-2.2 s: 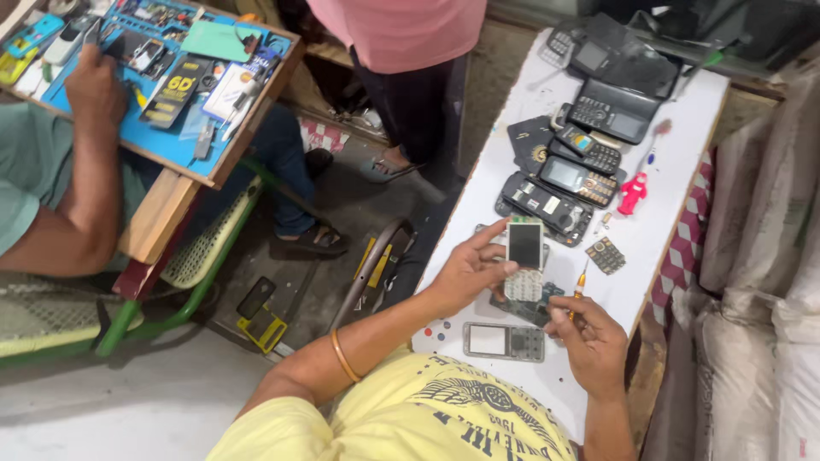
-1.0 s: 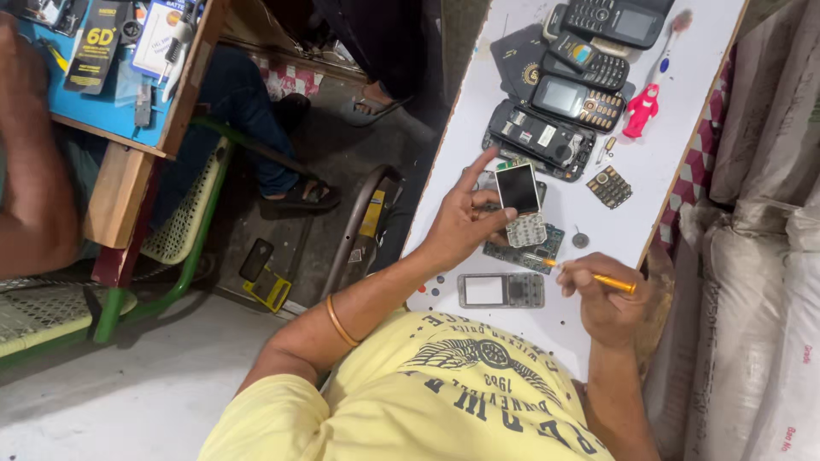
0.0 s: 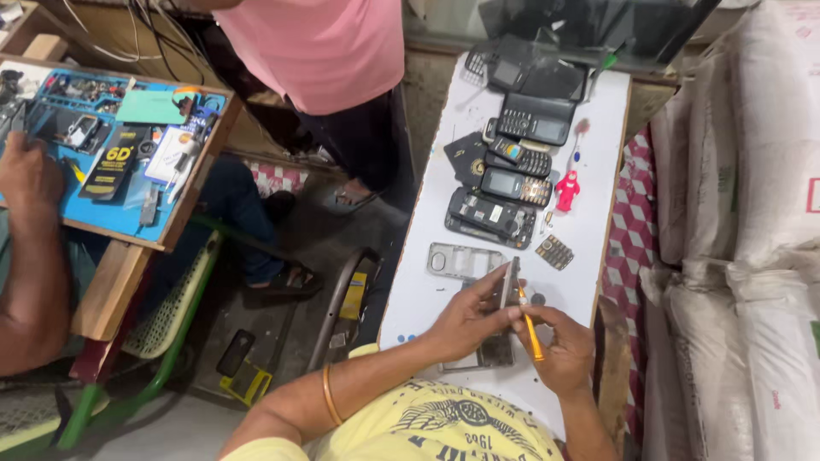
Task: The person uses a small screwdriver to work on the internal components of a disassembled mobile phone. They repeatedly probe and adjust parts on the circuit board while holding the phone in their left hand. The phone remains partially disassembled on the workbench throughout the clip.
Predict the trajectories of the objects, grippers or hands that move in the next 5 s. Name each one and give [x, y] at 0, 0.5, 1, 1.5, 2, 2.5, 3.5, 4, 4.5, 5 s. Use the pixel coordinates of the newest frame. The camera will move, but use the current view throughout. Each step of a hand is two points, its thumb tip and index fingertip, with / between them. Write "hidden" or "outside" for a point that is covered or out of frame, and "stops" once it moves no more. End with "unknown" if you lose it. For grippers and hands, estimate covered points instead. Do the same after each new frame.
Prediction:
green phone circuit board with screen and keypad: [509, 288] [481, 283] [489, 290] [489, 292] [481, 292] [488, 300] [481, 298] [491, 308] [488, 309] [478, 307]
small orange screwdriver: [529, 325] [544, 328] [527, 320] [546, 319] [555, 320] [545, 321] [560, 322] [570, 316] [564, 312] [562, 314]
left hand: [511, 310]/[514, 269] [457, 257]/[498, 260] [468, 263]/[510, 272] [473, 264]/[517, 280] [466, 265]/[502, 277] [475, 269]/[514, 291] [470, 268]/[504, 281] [486, 280]/[512, 273] [478, 274]/[499, 261] [466, 269]/[493, 263]
right hand: [519, 323]/[528, 306] [538, 326]/[533, 310] [526, 323]/[518, 304] [545, 319]/[536, 302] [553, 319]/[542, 305] [542, 320]/[532, 306] [558, 319]/[547, 303] [564, 316]/[551, 302] [555, 316]/[541, 305] [555, 320]/[541, 299]

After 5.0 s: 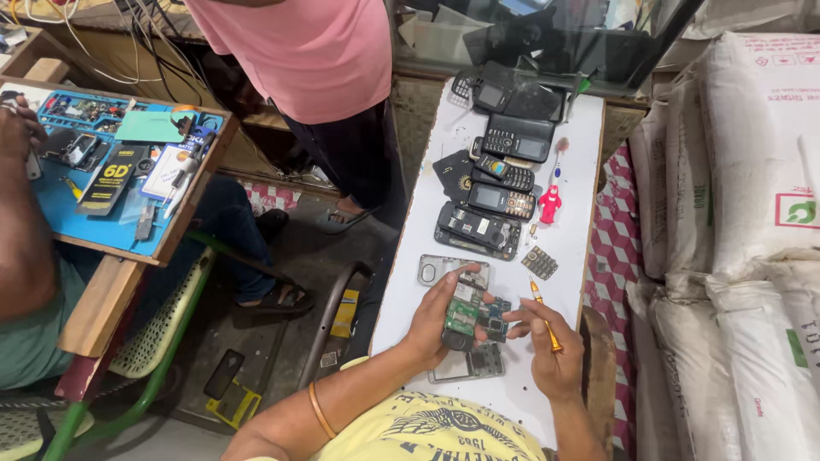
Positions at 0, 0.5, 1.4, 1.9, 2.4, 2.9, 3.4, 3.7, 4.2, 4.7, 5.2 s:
green phone circuit board with screen and keypad: [464, 312] [476, 334] [495, 346] [496, 338] [477, 302] [481, 304] [481, 307] [479, 310] [483, 318] [497, 328] [499, 316]
small orange screwdriver: [545, 316] [540, 319] [545, 318] [549, 313] [523, 321] [525, 321] [524, 321] [523, 323] [522, 322] [531, 312] [531, 317]
left hand: [451, 276]/[477, 269] [481, 308]/[498, 285] [490, 319]/[502, 324] [482, 315]/[493, 312] [460, 283]/[461, 258] [482, 318]/[468, 261] [482, 319]/[466, 270] [482, 316]/[461, 272] [488, 325]/[484, 274] [490, 333]/[494, 289] [486, 320]/[490, 288]
right hand: [538, 323]/[525, 303] [520, 325]/[519, 305] [522, 337]/[527, 314] [522, 332]/[527, 308] [484, 350]/[498, 312] [491, 343]/[501, 320] [493, 351]/[503, 324] [495, 353]/[504, 326] [500, 345]/[502, 328] [512, 323]/[511, 314] [507, 336]/[511, 318]

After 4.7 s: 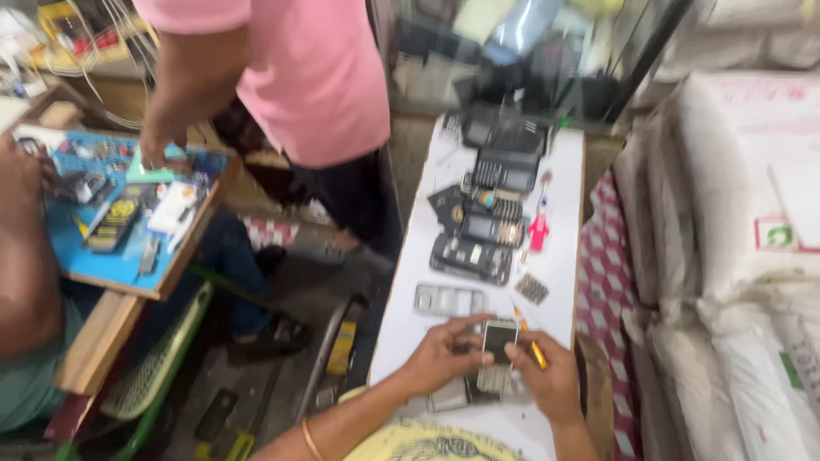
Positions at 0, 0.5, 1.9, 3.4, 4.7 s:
green phone circuit board with screen and keypad: [497, 355] [499, 342] [497, 335] [474, 325] [475, 321]
small orange screwdriver: [530, 338] [531, 343] [528, 337] [533, 359] [529, 353]
left hand: [490, 361]/[493, 315] [486, 347]/[489, 314] [490, 346]/[491, 305] [458, 310]/[486, 315] [461, 310]/[487, 308]

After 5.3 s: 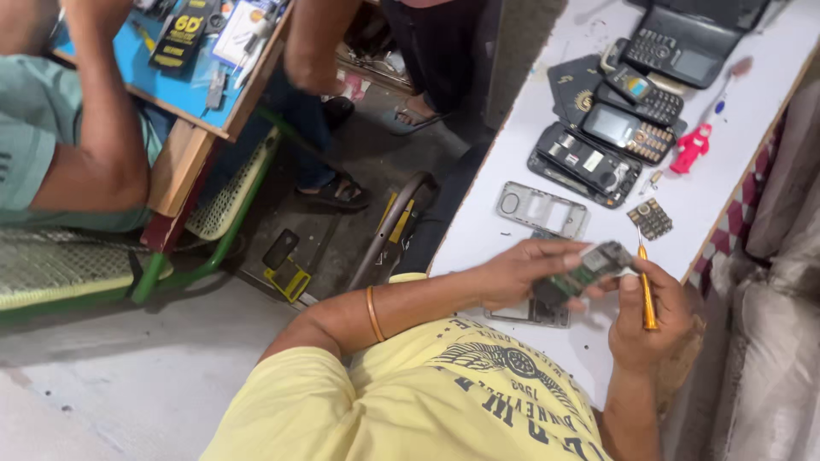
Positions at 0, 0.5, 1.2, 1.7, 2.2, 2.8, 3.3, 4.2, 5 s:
green phone circuit board with screen and keypad: [582, 273] [579, 285] [567, 245] [561, 244] [562, 238] [574, 272] [609, 272] [627, 264] [626, 263]
small orange screwdriver: [646, 286] [636, 289] [623, 286] [608, 286] [601, 286] [616, 284] [653, 297] [671, 295] [667, 296]
left hand: [572, 258]/[601, 249] [570, 269]/[590, 269] [551, 226]/[565, 221] [547, 223]/[567, 194] [554, 231]/[572, 205] [562, 271]/[577, 250] [554, 261]/[564, 236] [509, 227]/[509, 181] [522, 228]/[526, 174]
right hand: [636, 278]/[637, 264] [638, 282]/[622, 272] [589, 286]/[606, 268] [561, 290]/[590, 266] [553, 288]/[581, 265] [592, 274]/[602, 269] [634, 274]/[633, 272] [659, 269]/[652, 269] [656, 271]/[650, 269]

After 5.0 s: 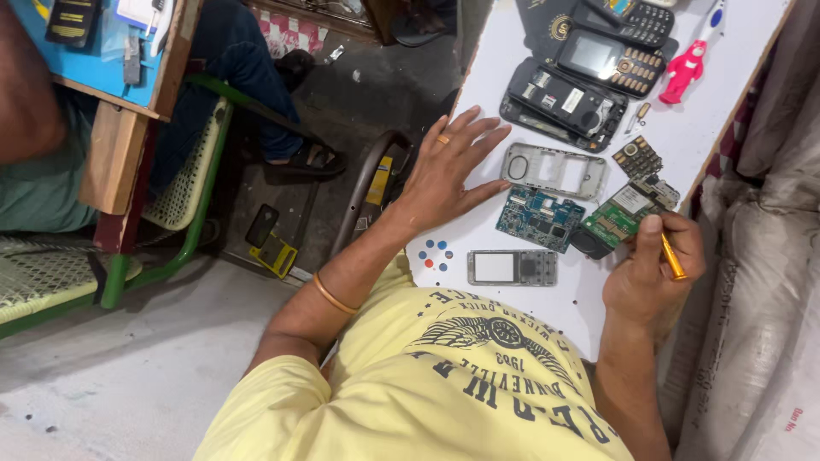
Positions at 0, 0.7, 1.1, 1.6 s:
left hand: [506, 188]/[507, 127] [507, 185]/[525, 148] [499, 174]/[516, 148] [502, 153]/[513, 114]

